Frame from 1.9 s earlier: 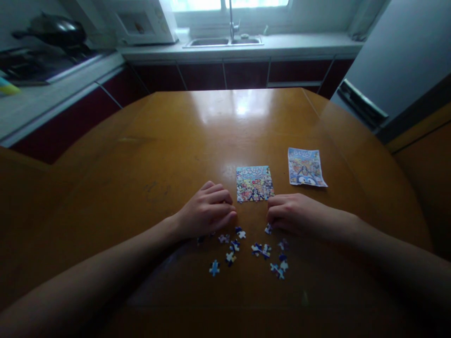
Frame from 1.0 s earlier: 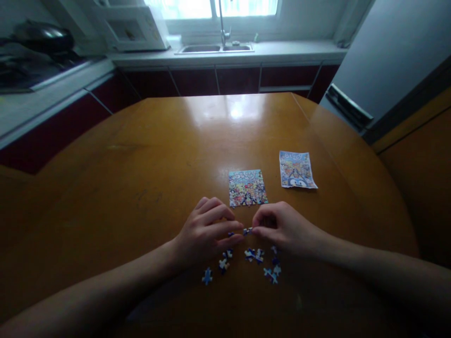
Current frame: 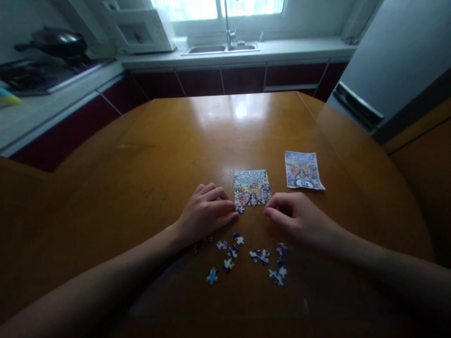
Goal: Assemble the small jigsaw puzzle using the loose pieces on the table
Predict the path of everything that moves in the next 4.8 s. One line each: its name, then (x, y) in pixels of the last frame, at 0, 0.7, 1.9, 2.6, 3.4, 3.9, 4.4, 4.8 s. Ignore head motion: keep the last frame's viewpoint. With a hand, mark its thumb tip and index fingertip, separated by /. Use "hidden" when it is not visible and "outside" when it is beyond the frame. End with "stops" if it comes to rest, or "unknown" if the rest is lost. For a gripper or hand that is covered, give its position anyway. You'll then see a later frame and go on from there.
left hand: (237, 212)/(235, 210) (236, 213)/(235, 213) (234, 212)/(235, 213) (226, 208)/(230, 209) (224, 212)/(234, 211) (223, 214)/(235, 209) (223, 211)/(232, 210) (223, 209)/(227, 210)
right hand: (267, 212)/(269, 222) (266, 214)/(268, 223) (251, 226)/(246, 216) (249, 230)/(246, 215) (252, 228)/(248, 218) (253, 231)/(243, 215) (253, 230)/(244, 218) (253, 233)/(244, 218)

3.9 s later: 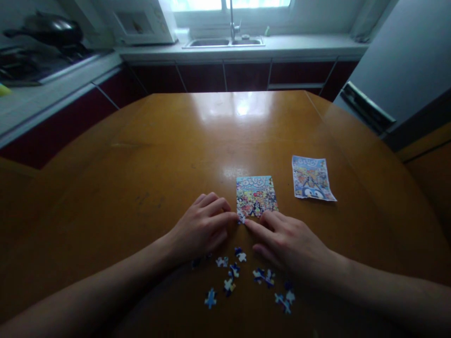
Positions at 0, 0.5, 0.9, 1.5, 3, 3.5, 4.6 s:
left hand: (224, 225)/(238, 220) (225, 223)/(234, 221) (224, 220)/(229, 221) (226, 223)/(237, 222) (228, 224)/(244, 220) (225, 224)/(239, 221) (216, 204)/(227, 204)
right hand: (257, 246)/(246, 227) (258, 246)/(248, 231) (258, 249)/(248, 231) (260, 247)/(248, 231) (260, 248)/(250, 231) (260, 247)/(249, 230) (281, 215)/(272, 214)

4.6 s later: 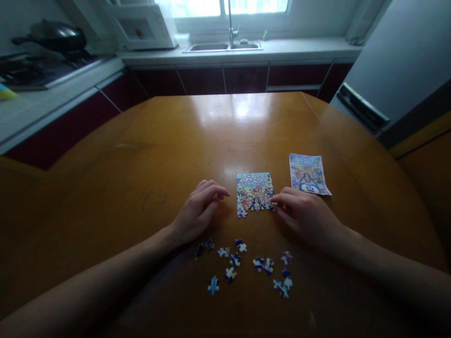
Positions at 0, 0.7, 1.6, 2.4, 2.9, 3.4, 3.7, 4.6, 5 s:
blue and white patterned jigsaw piece: (259, 263) (259, 263) (258, 244) (255, 224) (248, 215) stops
left hand: (217, 198)/(228, 198) (220, 198)/(229, 200) (221, 198)/(229, 200) (229, 213)/(240, 212) (232, 221)/(245, 216) (232, 221)/(246, 215) (231, 221)/(246, 214) (231, 218)/(245, 212) (231, 220)/(243, 217)
right hand: (279, 208)/(271, 207) (262, 251)/(260, 255) (266, 241)/(268, 245) (261, 228)/(260, 229) (255, 215)/(254, 217) (255, 216)/(253, 219) (255, 216)/(253, 219) (256, 219)/(252, 221) (259, 218)/(252, 221)

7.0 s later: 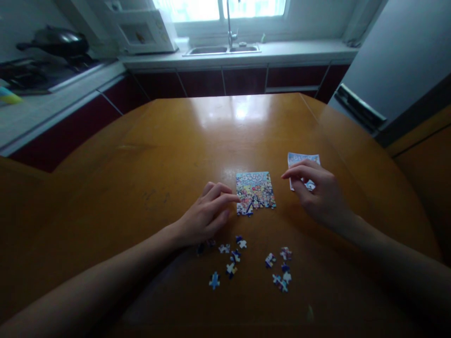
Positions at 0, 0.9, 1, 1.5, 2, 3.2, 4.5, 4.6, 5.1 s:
left hand: (228, 210)/(242, 204) (226, 210)/(238, 214) (227, 212)/(240, 215) (232, 219)/(246, 214) (231, 214)/(245, 209) (227, 205)/(237, 202) (225, 201)/(232, 202) stops
right hand: (293, 179)/(285, 183) (287, 214)/(290, 221) stops

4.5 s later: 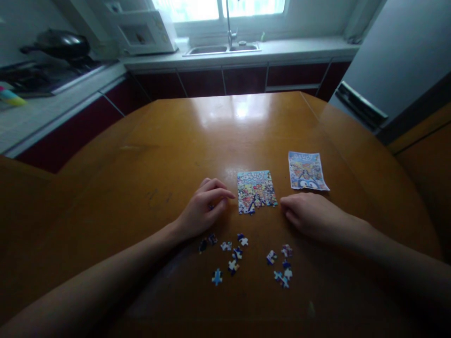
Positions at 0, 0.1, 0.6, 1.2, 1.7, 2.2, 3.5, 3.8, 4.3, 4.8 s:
white jigsaw piece with dark blue end: (242, 239) (242, 239) (242, 239) (242, 239) (242, 239) (249, 240) (260, 210) stops
left hand: (226, 199)/(233, 200) (226, 200)/(234, 200) (227, 200)/(234, 201) (226, 200)/(235, 201) (219, 188)/(227, 191) (218, 188)/(225, 191) (219, 190)/(226, 192) (219, 189)/(226, 193) (224, 195)/(231, 198) (226, 201)/(234, 202)
right hand: (289, 211)/(291, 219) (288, 211)/(292, 219) (288, 212)/(292, 219) (286, 215)/(285, 221) (255, 245)/(253, 248) (253, 242)/(255, 241) (263, 212)/(264, 213) (261, 211)/(262, 213) (263, 212)/(258, 214) (262, 213)/(258, 218)

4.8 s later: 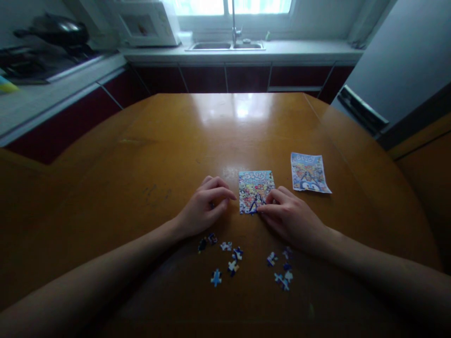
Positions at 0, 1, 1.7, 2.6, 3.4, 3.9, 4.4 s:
left hand: (228, 200)/(235, 202) (236, 220)/(252, 211) stops
right hand: (264, 214)/(259, 219) (271, 213)/(265, 218) (274, 209)/(263, 211) (275, 210)/(269, 213) (277, 208)/(277, 213) (266, 212)/(269, 217) (266, 210)/(268, 216)

